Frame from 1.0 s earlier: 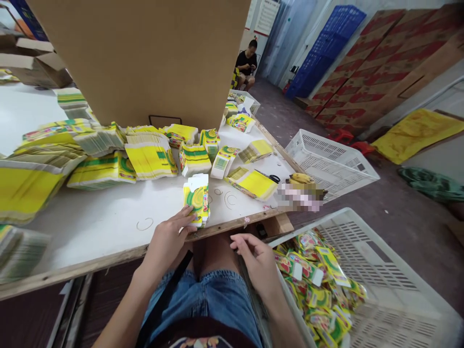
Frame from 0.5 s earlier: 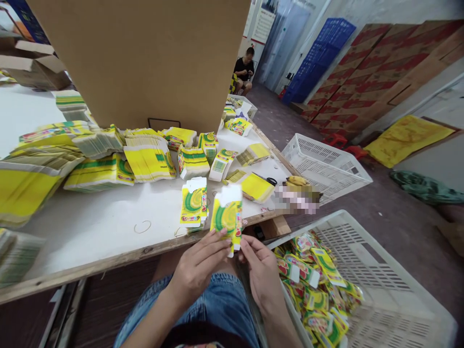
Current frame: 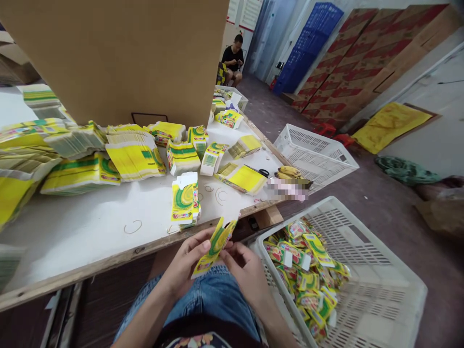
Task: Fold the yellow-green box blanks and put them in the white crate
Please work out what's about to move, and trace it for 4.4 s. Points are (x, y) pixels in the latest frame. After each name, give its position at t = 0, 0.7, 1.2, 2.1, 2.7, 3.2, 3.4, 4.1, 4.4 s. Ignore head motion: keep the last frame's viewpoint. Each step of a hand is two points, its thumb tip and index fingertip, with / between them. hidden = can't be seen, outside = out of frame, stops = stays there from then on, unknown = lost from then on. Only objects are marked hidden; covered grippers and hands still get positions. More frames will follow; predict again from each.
yellow-green box blank: (215, 246) (219, 257) (217, 254) (223, 245) (224, 248) (231, 266) (230, 266) (226, 259) (226, 265)
left hand: (214, 241)/(223, 228) (223, 255)/(234, 244) (218, 254)/(230, 243) (220, 244)/(222, 233) (221, 248)/(214, 224) (232, 268)/(225, 238) (231, 268)/(223, 227) (226, 259)/(227, 231) (229, 260)/(228, 231)
right hand: (224, 249)/(224, 252) (228, 254)/(230, 246) (230, 251)/(232, 243) (225, 246)/(223, 247) (231, 243)/(236, 227) (241, 243)/(238, 239) (244, 239)/(245, 223) (234, 248)/(233, 235) (230, 250)/(230, 238)

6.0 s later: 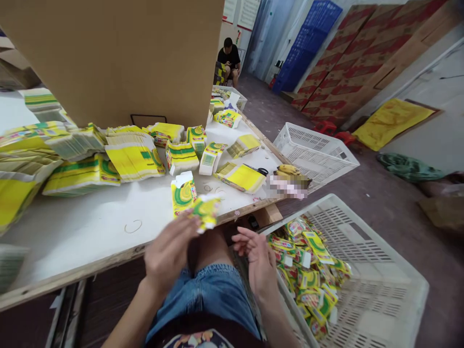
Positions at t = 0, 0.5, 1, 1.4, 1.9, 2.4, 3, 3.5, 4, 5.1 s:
yellow-green box blank: (202, 214) (224, 255) (215, 262) (212, 261) (222, 247) (229, 274) (226, 261) (227, 261) (228, 250) (226, 258)
left hand: (192, 236)/(203, 226) (219, 249)/(231, 233) (215, 246)/(229, 245) (221, 248)/(229, 243) (222, 243)/(219, 227) (229, 267)/(224, 248) (228, 255)/(229, 233) (227, 252)/(229, 231) (222, 252)/(228, 239) (227, 250)/(231, 246)
right hand: (259, 235)/(240, 230) (232, 247)/(218, 247) (224, 254)/(226, 229) (221, 257)/(221, 250) (227, 242)/(226, 247) (241, 245)/(239, 261) (233, 248)/(230, 232) (233, 247)/(234, 234) (241, 239)/(238, 233) (233, 247)/(229, 248)

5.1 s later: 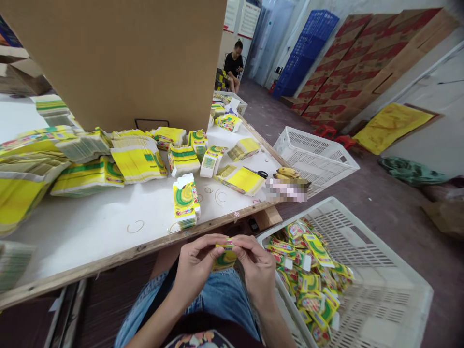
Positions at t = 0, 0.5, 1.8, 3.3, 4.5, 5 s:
yellow-green box blank: (186, 197) (185, 198) (222, 258) (231, 243) (230, 259) (234, 264)
left hand: (226, 248)/(230, 245) (185, 216)/(185, 210) (221, 247)/(232, 240) (224, 245)/(218, 218) (228, 251)/(230, 231) (234, 257)/(233, 239)
right hand: (232, 245)/(228, 246) (269, 234)/(266, 232) (231, 250)/(234, 225) (242, 238)/(244, 224) (230, 247)/(233, 233) (237, 241)/(234, 238)

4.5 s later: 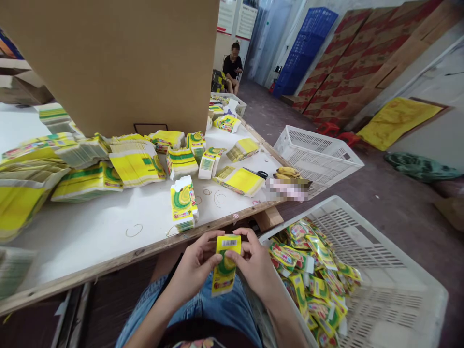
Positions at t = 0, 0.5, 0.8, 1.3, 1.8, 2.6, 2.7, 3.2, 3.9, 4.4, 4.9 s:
yellow-green box blank: (183, 201) (183, 201) (183, 201) (182, 200) (226, 227) (217, 248) (216, 251) (213, 254) (216, 247) (220, 245) (223, 262)
left hand: (225, 255)/(227, 234) (231, 261)/(230, 242) (203, 228)/(202, 211) (179, 216)/(185, 213) (217, 245)/(218, 225) (223, 249)/(225, 251) (220, 246)/(223, 259) (216, 244)/(224, 257) (214, 239)/(218, 241) (218, 246)/(212, 222) (222, 258)/(219, 244)
right hand: (228, 250)/(231, 236) (234, 244)/(232, 241) (280, 237)/(281, 235) (233, 238)/(230, 239) (232, 239)/(229, 238) (226, 254)/(220, 239) (227, 254)/(222, 245) (224, 249)/(223, 250) (224, 245)/(220, 248) (232, 242)/(234, 224) (234, 243)/(230, 250)

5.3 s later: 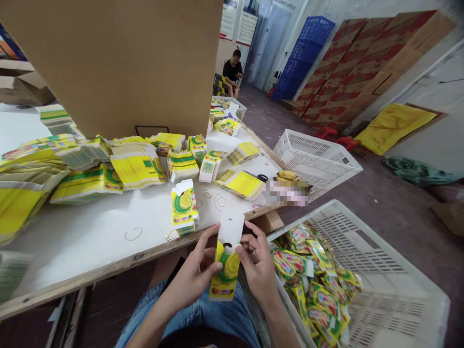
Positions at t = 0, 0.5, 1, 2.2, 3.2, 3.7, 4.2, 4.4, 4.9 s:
yellow-green box blank: (226, 264) (226, 265) (224, 261) (307, 219) hidden hidden hidden hidden hidden
yellow-green box blank: (183, 204) (183, 204) (183, 204) (183, 204) (223, 255) (219, 257) (215, 249) (215, 247) (221, 246)
left hand: (225, 261)/(219, 226) (224, 260)/(225, 235) (222, 260)/(224, 234) (200, 235)/(196, 215) (210, 250)/(211, 227) (217, 259)/(227, 237) (216, 246)/(218, 244) (216, 245)/(210, 229) (216, 249)/(206, 225)
right hand: (239, 245)/(244, 224) (239, 251)/(229, 242) (228, 249)/(231, 237) (295, 238)/(286, 237) (232, 247)/(227, 244) (227, 248)/(225, 248) (224, 250)/(220, 255) (225, 248)/(224, 256) (226, 248)/(231, 238)

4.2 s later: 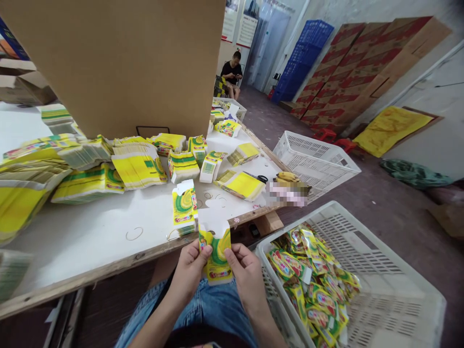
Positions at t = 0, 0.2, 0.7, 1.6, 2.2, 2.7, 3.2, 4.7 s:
yellow-green box blank: (216, 248) (216, 247) (222, 246) (223, 246) (227, 274) (226, 270) (221, 264) hidden
left hand: (218, 245)/(219, 244) (217, 244)/(212, 229) (218, 248)/(207, 225) (221, 256)/(213, 223) (228, 269)/(219, 251) (225, 262)/(223, 236) (221, 258)/(221, 237) (189, 226)/(189, 210)
right hand: (225, 250)/(222, 254) (226, 248)/(225, 256) (227, 248)/(232, 238) (233, 249)/(235, 228) (233, 249)/(230, 256) (239, 244)/(241, 226) (225, 256)/(226, 237) (262, 240)/(258, 237)

